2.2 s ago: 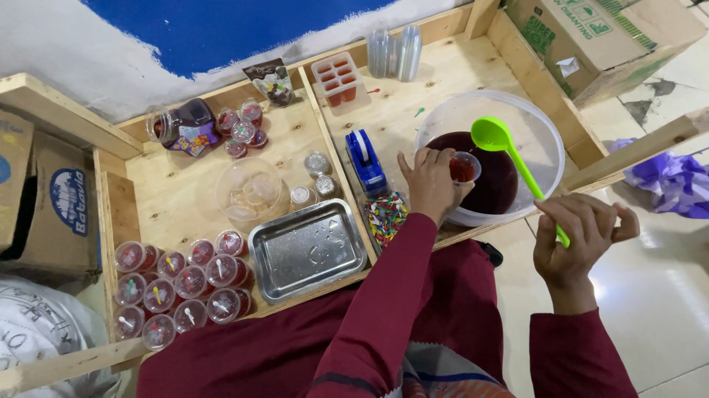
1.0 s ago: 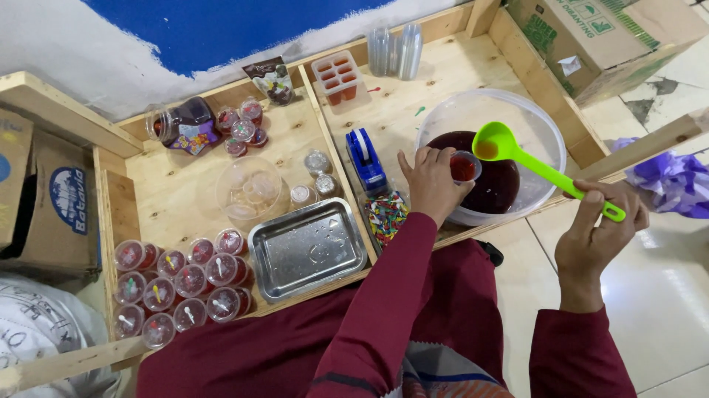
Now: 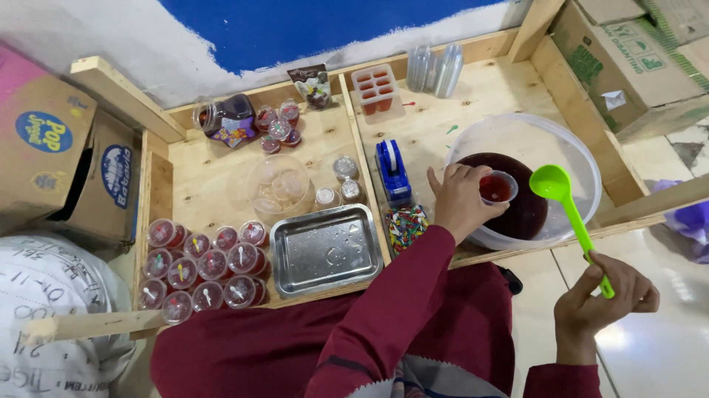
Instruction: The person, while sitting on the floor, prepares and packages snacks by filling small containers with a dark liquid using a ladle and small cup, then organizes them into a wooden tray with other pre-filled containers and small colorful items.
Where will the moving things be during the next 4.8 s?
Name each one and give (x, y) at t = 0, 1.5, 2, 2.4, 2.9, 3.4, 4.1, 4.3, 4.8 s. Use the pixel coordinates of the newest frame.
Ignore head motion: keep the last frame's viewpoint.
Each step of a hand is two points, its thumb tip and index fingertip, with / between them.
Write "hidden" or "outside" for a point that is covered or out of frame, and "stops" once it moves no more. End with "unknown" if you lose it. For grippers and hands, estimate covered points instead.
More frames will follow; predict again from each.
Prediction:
green plastic ladle: (569, 212) (355, 259) (350, 256) (326, 237) stops
small clear plastic cup: (496, 188) (332, 251) (337, 250) (330, 254) stops
small clear plastic lid: hidden hidden hidden hidden hidden (284, 206) (280, 204) (291, 209) (317, 256)
left hand: (507, 206)/(490, 173) (340, 263)/(325, 238) (348, 264)/(331, 237) (321, 254)/(309, 233) (280, 240)/(279, 233) (248, 233)/(232, 228) (249, 233)/(231, 224) (263, 234)/(244, 222) (305, 252)/(304, 248)
right hand: (607, 266)/(587, 257) (377, 293)/(377, 279) (368, 300)/(377, 280) (379, 276)/(379, 258) (345, 231)/(343, 218) (284, 225)/(278, 208) (271, 207)/(267, 195) (285, 210)/(287, 198) (321, 254)/(324, 233)

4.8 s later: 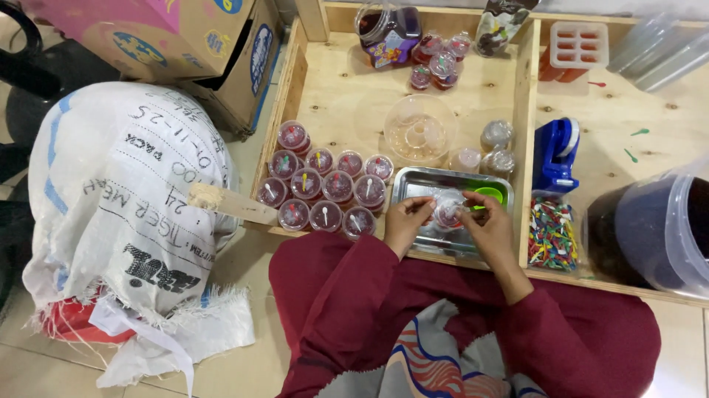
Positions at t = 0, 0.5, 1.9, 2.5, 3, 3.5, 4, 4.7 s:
small clear plastic lid: (448, 212) (455, 232) (445, 213) (449, 215) (454, 215) (456, 216) (456, 213) (452, 217)
left hand: (435, 204)/(431, 198) (445, 225)/(442, 220) (440, 214)/(441, 201) (439, 211)/(445, 198) (459, 233)/(449, 200) (454, 234)/(449, 203) (442, 221)/(456, 191) (442, 226)/(459, 196)
right hand: (457, 213)/(467, 192) (448, 250)/(462, 212) (449, 234)/(453, 199) (441, 234)/(459, 203) (467, 212)/(463, 203) (461, 222)/(457, 218) (454, 217)/(459, 208) (449, 215)/(451, 212)

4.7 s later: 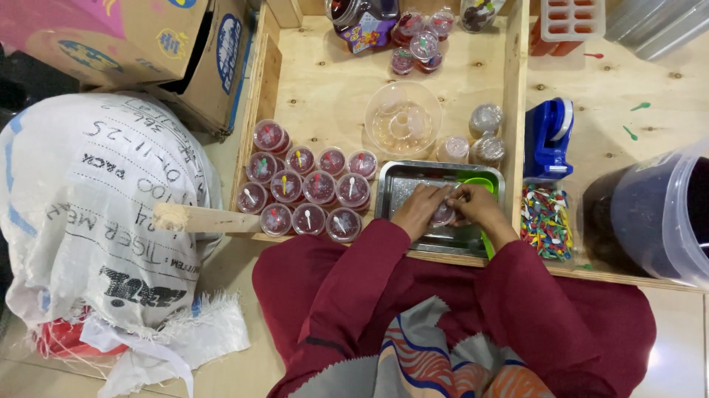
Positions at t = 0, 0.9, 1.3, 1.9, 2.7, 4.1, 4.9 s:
left hand: (434, 220)/(450, 188) (439, 235)/(429, 198) (434, 232)/(429, 200) (436, 221)/(441, 200) (440, 239)/(428, 207) (429, 222)/(428, 203) (430, 211)/(429, 204)
right hand: (440, 207)/(443, 203) (436, 194)/(435, 195) (435, 196)/(436, 200) (443, 212)/(448, 212) (436, 199)/(437, 200) (439, 235)/(435, 204) (440, 237)/(432, 200)

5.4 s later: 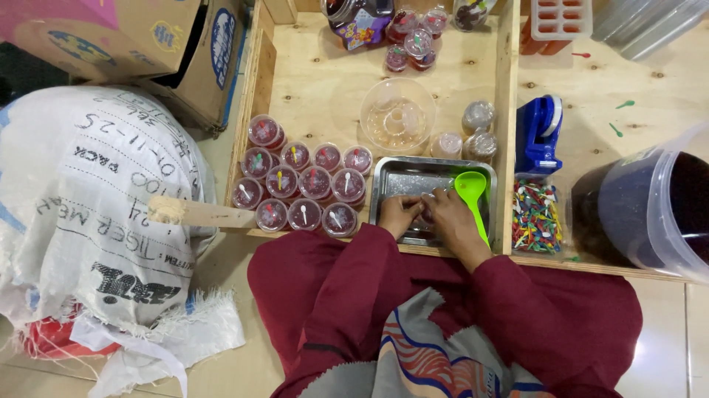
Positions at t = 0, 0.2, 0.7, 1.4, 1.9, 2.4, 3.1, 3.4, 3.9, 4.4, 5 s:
left hand: (428, 208)/(426, 202) (427, 206)/(428, 199) (424, 202)/(424, 194) (425, 208)/(426, 202) (425, 203)/(425, 197) (443, 232)/(431, 193) (430, 222)/(426, 200) (426, 213)/(426, 205) (430, 218)/(428, 198) (453, 224)/(449, 193) (521, 226)/(531, 216)
right hand: (433, 224)/(425, 200) (431, 228)/(430, 200) (433, 235)/(427, 192) (438, 226)/(423, 200) (436, 235)/(426, 196) (493, 223)/(494, 203) (444, 210)/(438, 203) (440, 209)/(436, 205) (441, 209)/(438, 201) (532, 220)/(534, 207) (540, 227)/(540, 225)

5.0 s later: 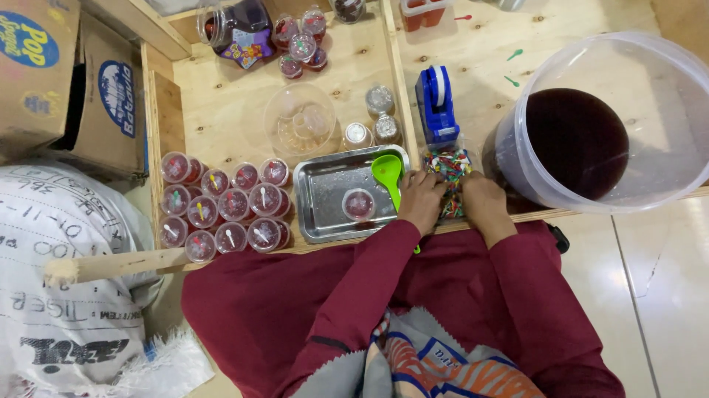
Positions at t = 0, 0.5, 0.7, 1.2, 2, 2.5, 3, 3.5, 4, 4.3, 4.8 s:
tiny red plastic spoon: hidden (447, 177) (446, 179) (439, 183) (436, 182) (436, 183) (438, 183) (412, 179) (361, 195) stops
piece of clear tape: hidden hidden hidden hidden (446, 135) (444, 138) (445, 141) (444, 153) (426, 167) (418, 177) (402, 189)
left hand: (444, 196)/(449, 185) (445, 183)/(451, 169) (445, 181)/(446, 172) (440, 182)/(442, 180) (438, 183)/(440, 180) (438, 185)/(439, 183) (440, 187)/(439, 182) (415, 183)/(412, 173) (362, 199)/(365, 191) (363, 201)/(362, 193) (361, 199)/(358, 196)
right hand: (465, 192)/(465, 190) (451, 181)/(448, 174) (448, 181)/(452, 175) (443, 130)/(452, 119) (447, 131)/(446, 137) (444, 138)/(443, 142) (444, 139)/(444, 144) (446, 150)/(447, 149) (431, 171)/(427, 167) (422, 178)/(418, 175) (403, 194)/(403, 185)

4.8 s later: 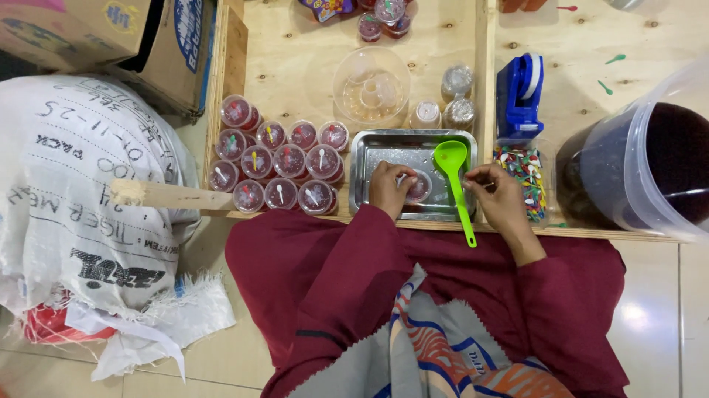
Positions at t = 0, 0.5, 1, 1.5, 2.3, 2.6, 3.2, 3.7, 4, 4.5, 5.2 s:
piece of clear tape: (465, 178) (449, 183) (448, 185) (448, 184) (435, 187) (426, 186) (416, 186) stops
right hand: (464, 184)/(467, 174) (449, 187)/(450, 180) (449, 189)/(453, 181) (449, 189)/(452, 181) (436, 192)/(440, 181) (428, 189)/(433, 178) (420, 188)/(424, 188) (420, 185)/(425, 188) (420, 186)/(426, 189) (421, 186)/(429, 189) (424, 184)/(431, 174)

